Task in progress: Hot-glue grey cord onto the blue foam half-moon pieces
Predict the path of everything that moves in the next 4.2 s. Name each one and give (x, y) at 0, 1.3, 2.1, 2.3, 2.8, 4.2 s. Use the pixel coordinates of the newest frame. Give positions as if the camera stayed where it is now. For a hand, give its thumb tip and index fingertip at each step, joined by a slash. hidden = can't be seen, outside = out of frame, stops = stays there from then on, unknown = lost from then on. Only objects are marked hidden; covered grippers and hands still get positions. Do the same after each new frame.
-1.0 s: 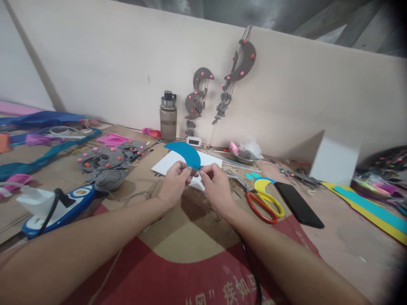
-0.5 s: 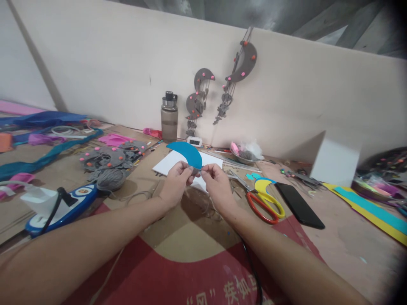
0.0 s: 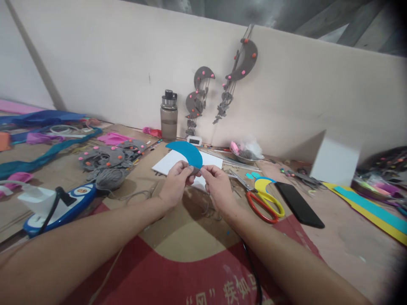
blue foam half-moon: (188, 152) (200, 159) (212, 159) (211, 158) (190, 145) (193, 150)
blue hot glue gun: hidden hidden hidden hidden (208, 171) (207, 160)
grey cord: (198, 172) (199, 170) (201, 172) (199, 173) (188, 172) (184, 175)
left hand: (194, 168)/(189, 171) (199, 173)/(197, 171) (201, 169)/(200, 169) (201, 169)/(201, 171) (183, 156)/(184, 159) (186, 160)/(187, 164)
right hand: (203, 169)/(200, 173) (202, 171)/(199, 173) (205, 172)/(204, 175) (204, 172)/(201, 175) (211, 165)/(211, 170) (204, 173)/(203, 164)

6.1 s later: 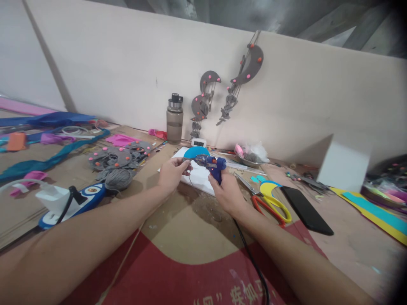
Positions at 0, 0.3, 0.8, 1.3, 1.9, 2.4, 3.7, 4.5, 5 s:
blue foam half-moon: (196, 152) (196, 150) (205, 154) (209, 157) (214, 161) (216, 162) (217, 163) (222, 164) (218, 167)
blue hot glue gun: (214, 164) (214, 164) (219, 168) (229, 172) stops
grey cord: (189, 177) (190, 176) (193, 182) (202, 172) (206, 174) (205, 173) (208, 172) (209, 173) (206, 176)
left hand: (191, 161)/(191, 164) (190, 159)/(190, 162) (195, 163)/(196, 165) (200, 166)/(199, 169) (204, 169)/(202, 172) (207, 171)/(205, 174) (203, 167)/(204, 171) (203, 167)/(204, 172) (211, 175)/(206, 175)
right hand: (211, 175)/(211, 166) (212, 175)/(212, 168) (218, 176)/(221, 178) (208, 174)/(212, 173) (208, 174)/(209, 176) (207, 173)/(207, 175) (214, 170)/(212, 176) (212, 171)/(211, 175) (210, 173)/(208, 177)

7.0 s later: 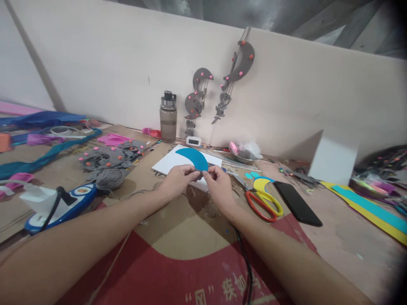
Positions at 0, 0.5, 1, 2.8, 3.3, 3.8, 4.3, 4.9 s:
blue foam half-moon: (195, 157) (194, 156) (191, 155) (178, 150) (179, 150) (177, 150) stops
blue hot glue gun: hidden hidden (209, 165) (210, 168) (209, 163) (209, 155) (204, 160) (203, 161)
grey cord: (202, 174) (201, 174) (200, 172) (192, 180) (193, 181) (190, 179) stops
left hand: (201, 172)/(200, 179) (204, 172)/(200, 176) (198, 168)/(195, 172) (189, 164)/(188, 164) (190, 164)/(187, 165) stops
right hand: (205, 172)/(206, 176) (205, 172)/(205, 175) (205, 172)/(204, 172) (213, 178)/(217, 175) unknown

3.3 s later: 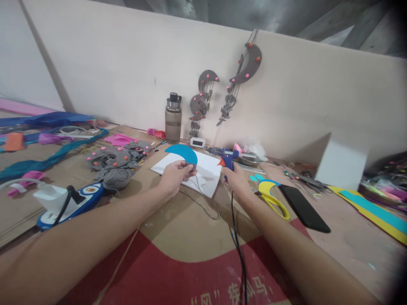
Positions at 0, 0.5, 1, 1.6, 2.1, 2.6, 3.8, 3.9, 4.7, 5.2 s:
blue foam half-moon: (184, 152) (182, 152) (180, 151) (180, 150) (179, 149) (179, 149) (189, 152) (189, 152) (199, 158) (194, 155)
grey cord: (198, 182) (195, 180) (195, 179) (194, 179) (194, 178) (194, 178) (197, 183) (196, 183) (203, 176) (204, 173)
left hand: (195, 166)/(192, 166) (194, 166)/(188, 166) (193, 165)/(190, 165) (192, 164)/(189, 166) (192, 163)/(189, 164) (190, 162)/(188, 163) (199, 166)/(194, 166) (199, 167)/(194, 166) (203, 173)/(200, 175) (203, 170)/(197, 171)

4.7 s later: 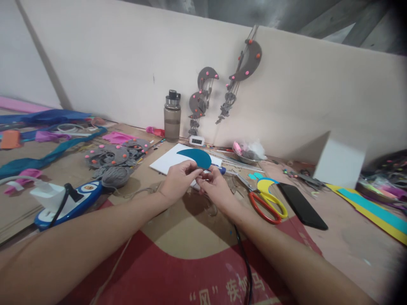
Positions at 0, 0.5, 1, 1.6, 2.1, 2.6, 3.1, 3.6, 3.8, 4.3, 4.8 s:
blue foam half-moon: (198, 156) (193, 153) (198, 157) (196, 154) (197, 152) (198, 152) (199, 153) (189, 158) (193, 155) (196, 152) (197, 153)
right hand: (197, 178)/(202, 167) (208, 173)/(207, 176) (205, 181)/(206, 166) (208, 171)/(208, 172) (210, 170)/(209, 173) (209, 170)/(208, 173) (208, 171)/(207, 174) (207, 172)/(206, 175) (208, 171)/(207, 175) stops

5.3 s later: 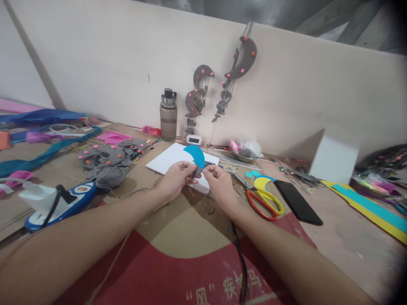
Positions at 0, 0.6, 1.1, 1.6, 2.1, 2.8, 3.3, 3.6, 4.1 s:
blue foam half-moon: (196, 153) (206, 161) (211, 163) (211, 163) (209, 163) (206, 162) (204, 159) (205, 160) (208, 163)
grey cord: (201, 171) (199, 171) (198, 172) (202, 172) (201, 172) (199, 171) (195, 168) (189, 175) (187, 181)
left hand: (198, 165)/(195, 169) (202, 172)/(198, 170) (199, 169)/(196, 170) (201, 169)/(200, 170) (201, 168)/(200, 169) (196, 165)/(194, 167) (191, 160)/(190, 163) (190, 160)/(190, 164) (195, 164)/(192, 167)
right hand: (204, 170)/(204, 173) (203, 172)/(202, 173) (205, 171)/(203, 174) (207, 170)/(205, 173) (207, 170)/(205, 174) (205, 171)/(204, 175) (202, 172)/(201, 177) (192, 184)/(189, 185) (183, 199)/(182, 202)

